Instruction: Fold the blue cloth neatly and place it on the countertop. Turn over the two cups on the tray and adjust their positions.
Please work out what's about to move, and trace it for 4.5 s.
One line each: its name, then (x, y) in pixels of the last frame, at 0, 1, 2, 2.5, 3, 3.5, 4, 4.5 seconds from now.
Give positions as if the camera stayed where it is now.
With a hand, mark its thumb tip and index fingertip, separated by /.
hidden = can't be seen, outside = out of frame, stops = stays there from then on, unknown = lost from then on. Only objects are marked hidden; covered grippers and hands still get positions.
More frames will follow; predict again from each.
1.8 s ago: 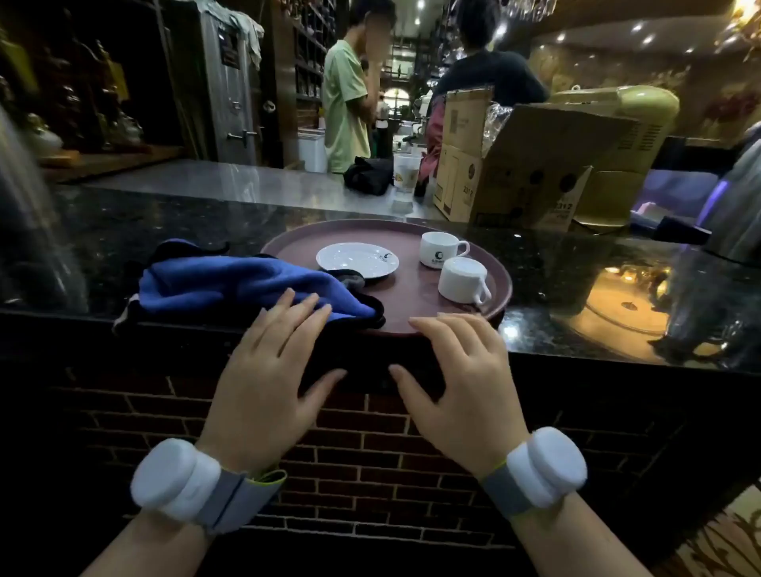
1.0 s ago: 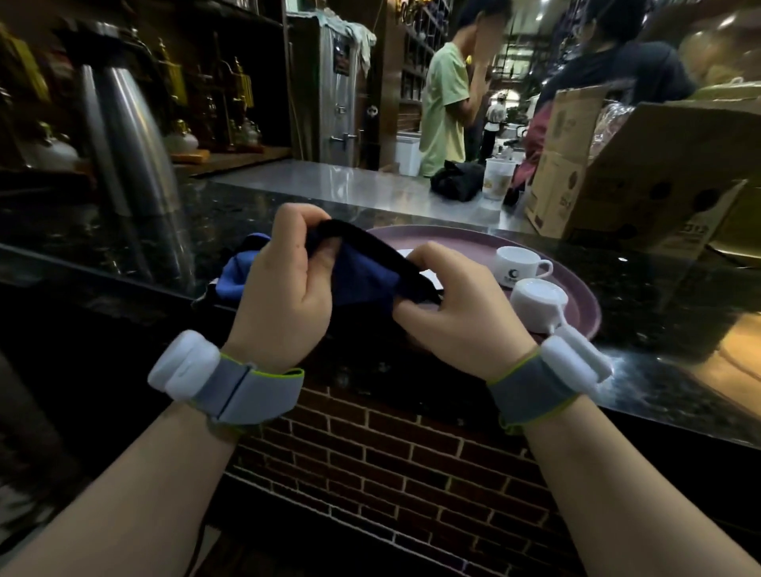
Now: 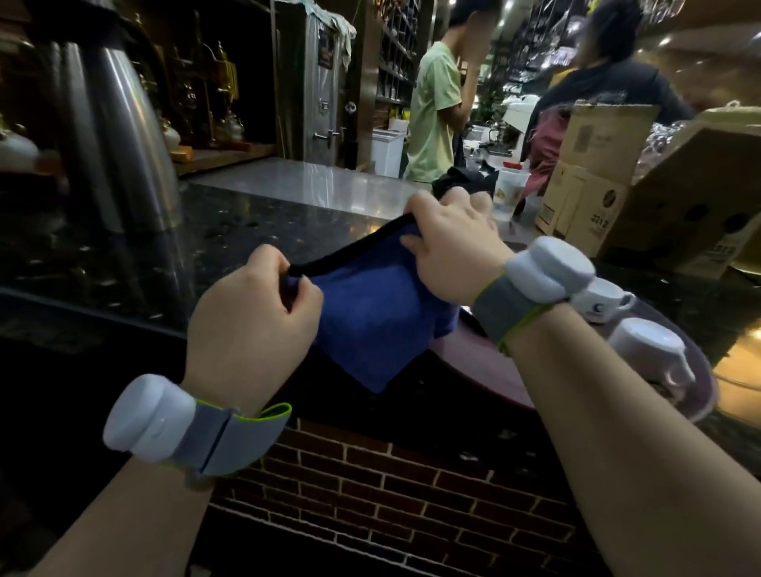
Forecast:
blue cloth with black trim: (371, 307) (371, 345) (328, 323) (323, 223) (312, 290) (249, 276) stops
white saucer: (498, 300) (498, 300) (498, 300) (498, 300) (498, 300) (498, 300) (503, 303) (521, 313)
left hand: (309, 274)/(289, 281) (352, 414)/(363, 299) (297, 352)/(318, 286) (247, 215)/(277, 189) (263, 312)/(290, 272) (436, 268)/(443, 259) (469, 291)/(456, 302) (514, 298)/(498, 290)
right hand: (407, 227)/(417, 208) (332, 270)/(341, 274) (353, 286)/(350, 275) (345, 209)/(334, 186) (299, 328)/(307, 300) (462, 279)/(462, 270) (545, 316)/(561, 327) (559, 313)/(566, 323)

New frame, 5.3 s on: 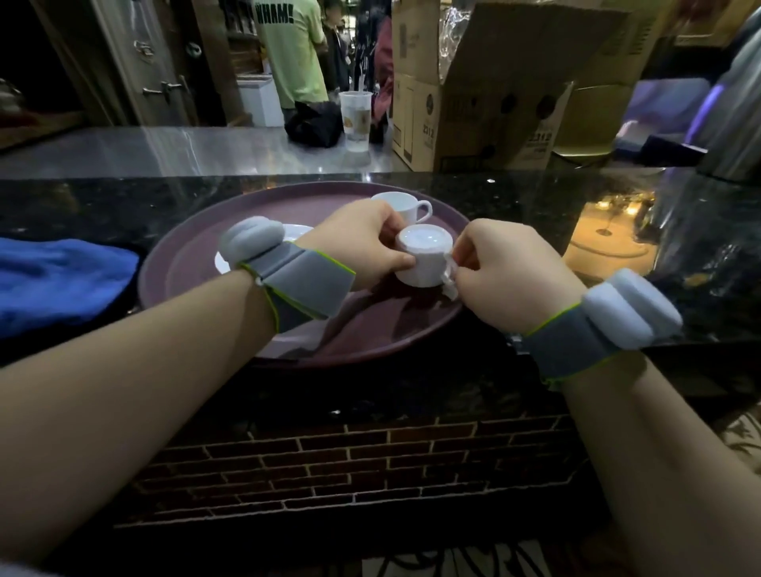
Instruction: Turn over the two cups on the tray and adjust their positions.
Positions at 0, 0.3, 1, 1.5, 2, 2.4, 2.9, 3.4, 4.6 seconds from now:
white saucer: (279, 246) (279, 246) (279, 246) (279, 246) (279, 246) (279, 246) (279, 246) (279, 246) (347, 247)
white cup with logo: (423, 256) (395, 228) (371, 268) (374, 274) (372, 275) (372, 275) (372, 275) (372, 275) (457, 274)
white cup with logo: (397, 207) (397, 207) (397, 207) (397, 207) (394, 215) (376, 212) (365, 218) (367, 216) (446, 211)
round purple tray: (315, 271) (315, 271) (315, 271) (315, 271) (315, 271) (315, 271) (315, 271) (327, 270) (397, 267)
left hand: (413, 260)/(405, 235) (380, 202)/(389, 202) (346, 233)/(345, 268) (348, 240)/(344, 270) (388, 226)/(377, 184) (361, 230)/(371, 197) (340, 232)/(343, 182) (220, 242)/(195, 220) (279, 243)/(263, 225)
right hand: (445, 253)/(456, 250) (439, 233)/(430, 228) (424, 258)/(409, 273) (418, 246)/(412, 273) (422, 205)/(425, 210) (405, 204)/(399, 214) (394, 213)/(394, 216) (421, 226)/(465, 231) (486, 222)/(530, 240)

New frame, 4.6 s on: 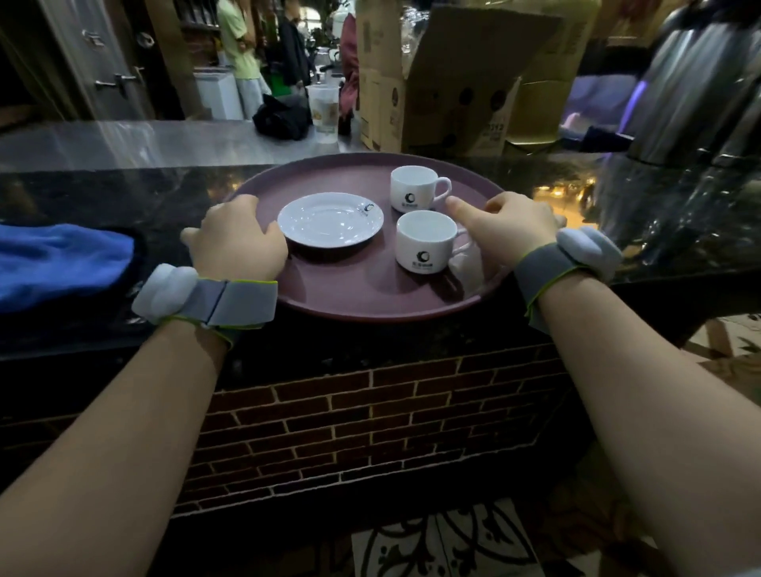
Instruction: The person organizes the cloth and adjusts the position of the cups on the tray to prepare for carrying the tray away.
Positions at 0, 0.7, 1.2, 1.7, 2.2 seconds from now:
white saucer: (331, 220) (645, 209) (703, 197) (731, 197) (728, 199)
white cup with logo: (426, 242) (713, 233) outside outside (739, 214)
white cup with logo: (414, 189) (695, 187) (731, 180) (745, 174) (733, 177)
round purple tray: (375, 236) (707, 221) (758, 205) outside outside
left hand: (270, 218)/(253, 205) (606, 204)/(577, 198) (703, 192)/(666, 189) (733, 185)/(706, 182) (715, 195)/(690, 190)
right hand: (447, 195)/(485, 213) outside/(759, 204) outside outside outside

